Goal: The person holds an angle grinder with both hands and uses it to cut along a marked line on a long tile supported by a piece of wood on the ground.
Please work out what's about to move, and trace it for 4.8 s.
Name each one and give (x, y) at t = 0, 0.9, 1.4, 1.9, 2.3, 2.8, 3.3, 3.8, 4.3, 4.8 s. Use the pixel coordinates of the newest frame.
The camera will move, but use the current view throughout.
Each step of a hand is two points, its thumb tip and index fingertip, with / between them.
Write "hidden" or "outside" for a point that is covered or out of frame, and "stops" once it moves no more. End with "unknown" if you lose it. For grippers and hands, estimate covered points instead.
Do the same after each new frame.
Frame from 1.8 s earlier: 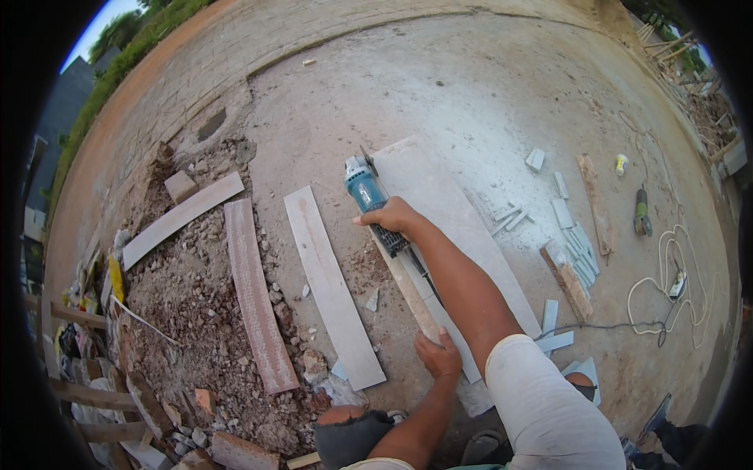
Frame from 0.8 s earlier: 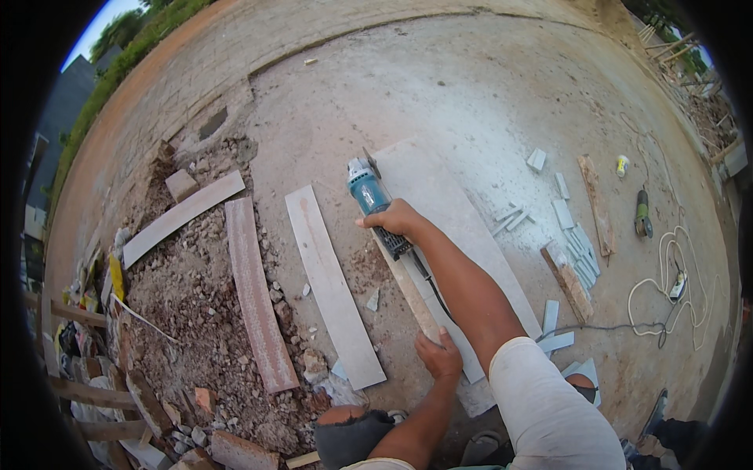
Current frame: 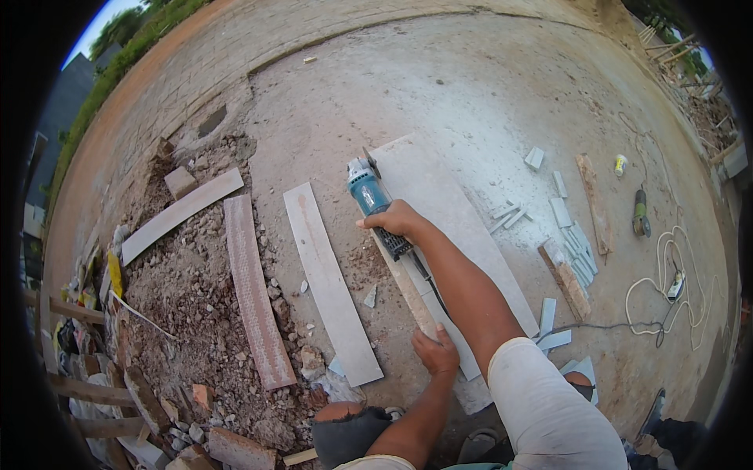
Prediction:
teal and black angle grinder: (374, 204) (374, 206) (379, 213) (378, 210) (378, 210) (384, 220) (383, 218) (381, 217) (382, 219) (386, 227)
right hand: (362, 227)/(381, 222) (361, 229)/(381, 225) (366, 238)/(385, 230) (366, 234)/(386, 231) (365, 233)/(387, 229) (369, 244)/(389, 240) (370, 243)/(389, 237) (369, 242)/(390, 237) (369, 244)/(389, 240) (374, 252)/(393, 248)

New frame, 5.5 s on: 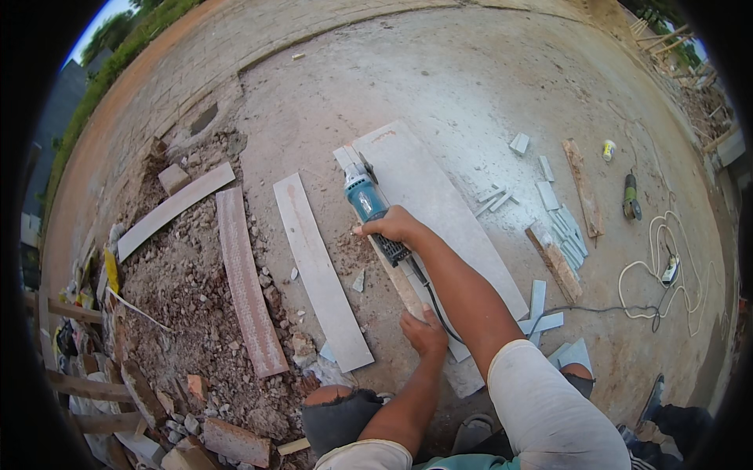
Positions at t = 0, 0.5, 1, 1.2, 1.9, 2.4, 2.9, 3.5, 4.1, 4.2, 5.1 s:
teal and black angle grinder: (372, 209) (374, 211) (376, 217) (376, 216) (376, 215) (380, 223) (380, 224) (380, 222) (385, 230) stops
right hand: (360, 234)/(379, 229) (360, 235)/(380, 231) (365, 244)/(382, 236) (364, 244)/(380, 237) (365, 242)/(380, 235) (367, 251)/(386, 243) (367, 251)/(386, 245) (368, 251)/(385, 243) (372, 260)/(390, 250) (372, 260)/(389, 251) (372, 254)/(392, 248)

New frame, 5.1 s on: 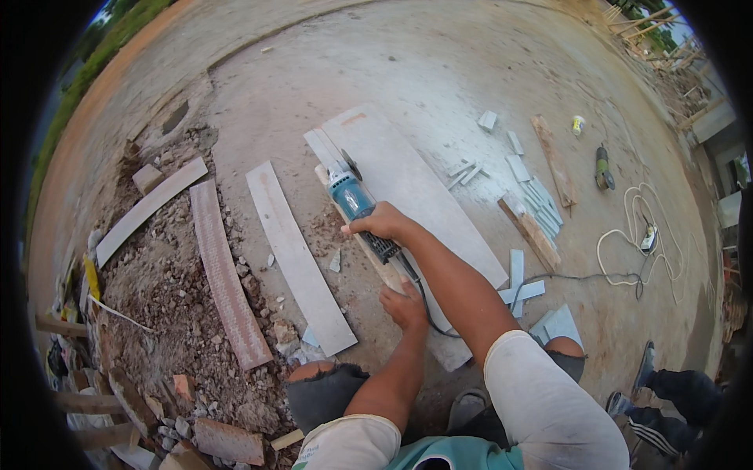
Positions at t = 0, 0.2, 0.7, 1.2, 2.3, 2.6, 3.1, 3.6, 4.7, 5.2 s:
teal and black angle grinder: (358, 206) (358, 210) (360, 214) (362, 211) (362, 216) (364, 217) (365, 216) (367, 219) (370, 222) (375, 229)
left hand: (405, 279)/(384, 286) (404, 281)/(383, 288) (402, 278)/(382, 284) (402, 278)/(383, 284) (363, 205)/(358, 209) (364, 206)/(361, 210) (364, 204)/(363, 208) (367, 208)/(365, 211) (369, 210)/(366, 213) (375, 218)/(374, 223)
right hand: (346, 232)/(366, 226) (348, 235)/(365, 228) (351, 242)/(369, 233) (354, 241)/(372, 232) (360, 248)/(373, 243) (363, 249)/(376, 244) (364, 247)/(376, 242) (366, 252)/(378, 245) (368, 253)/(380, 248) (374, 263)/(385, 256)

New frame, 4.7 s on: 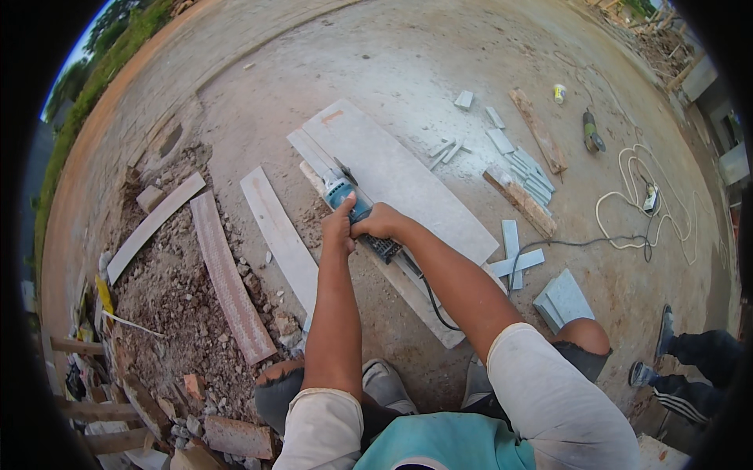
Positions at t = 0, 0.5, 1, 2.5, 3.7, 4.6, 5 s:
teal and black angle grinder: (354, 207) (360, 213) (360, 213) (366, 221) (373, 228) (377, 234) (378, 235)
right hand: (354, 235)/(367, 231) (360, 244)/(372, 238) (361, 244)/(374, 238) (368, 252)/(381, 245) (374, 260)/(388, 251) (380, 268)/(394, 257) (381, 268)/(395, 257)

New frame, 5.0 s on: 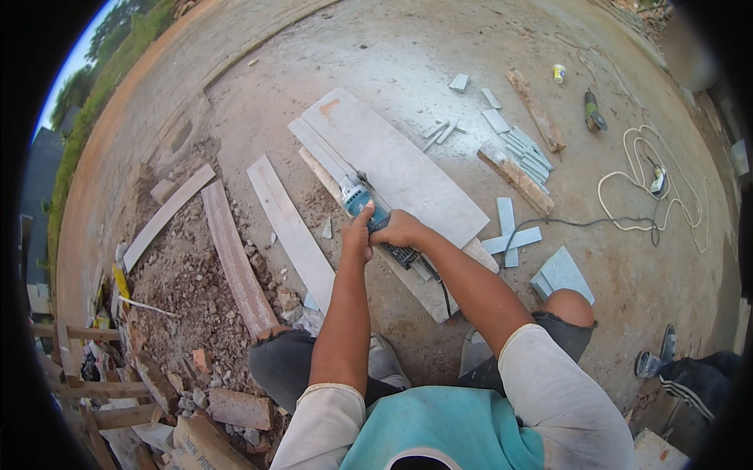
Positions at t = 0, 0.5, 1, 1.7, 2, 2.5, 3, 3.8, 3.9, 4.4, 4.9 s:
teal and black angle grinder: (372, 213) (372, 212) (376, 216) (376, 218) (377, 216) (380, 222) (381, 223) (380, 223) (382, 223) (388, 230) (387, 230)
left hand: (370, 203)/(371, 207) (371, 203)/(371, 207) (375, 208)/(376, 211) (376, 209)/(377, 213) (377, 209)/(378, 213) (380, 215)/(381, 217) (381, 216)/(381, 219) (381, 215)/(381, 219) (381, 215)/(382, 218) (387, 222)/(387, 225) (387, 223)/(387, 226)
right hand: (373, 244)/(389, 234) (374, 242)/(387, 235) (377, 248)/(391, 240) (379, 249)/(391, 242) (379, 249)/(392, 242) (384, 255)/(397, 247) (385, 256)/(398, 249) (384, 257)/(398, 248) (383, 257)/(398, 247) (389, 264)/(404, 254) (390, 264)/(404, 254)

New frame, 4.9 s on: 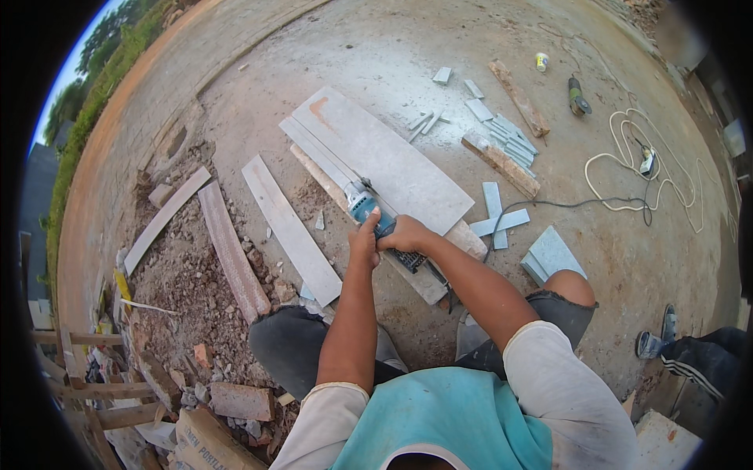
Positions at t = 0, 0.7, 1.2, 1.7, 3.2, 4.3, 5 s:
teal and black angle grinder: (376, 217) (376, 219) (382, 221) (382, 222) (388, 226) (393, 231) (394, 233)
left hand: (376, 210)/(377, 214) (377, 210)/(377, 214) (381, 214)/(381, 218) (382, 214)/(382, 218) (387, 219)/(388, 224) (392, 223)/(393, 228) (393, 225)/(395, 230)
right hand: (380, 249)/(394, 240) (380, 250)/(394, 242) (385, 254)/(399, 244) (386, 254)/(400, 245) (392, 260)/(406, 251) (397, 264)/(412, 253) (399, 266)/(412, 256)

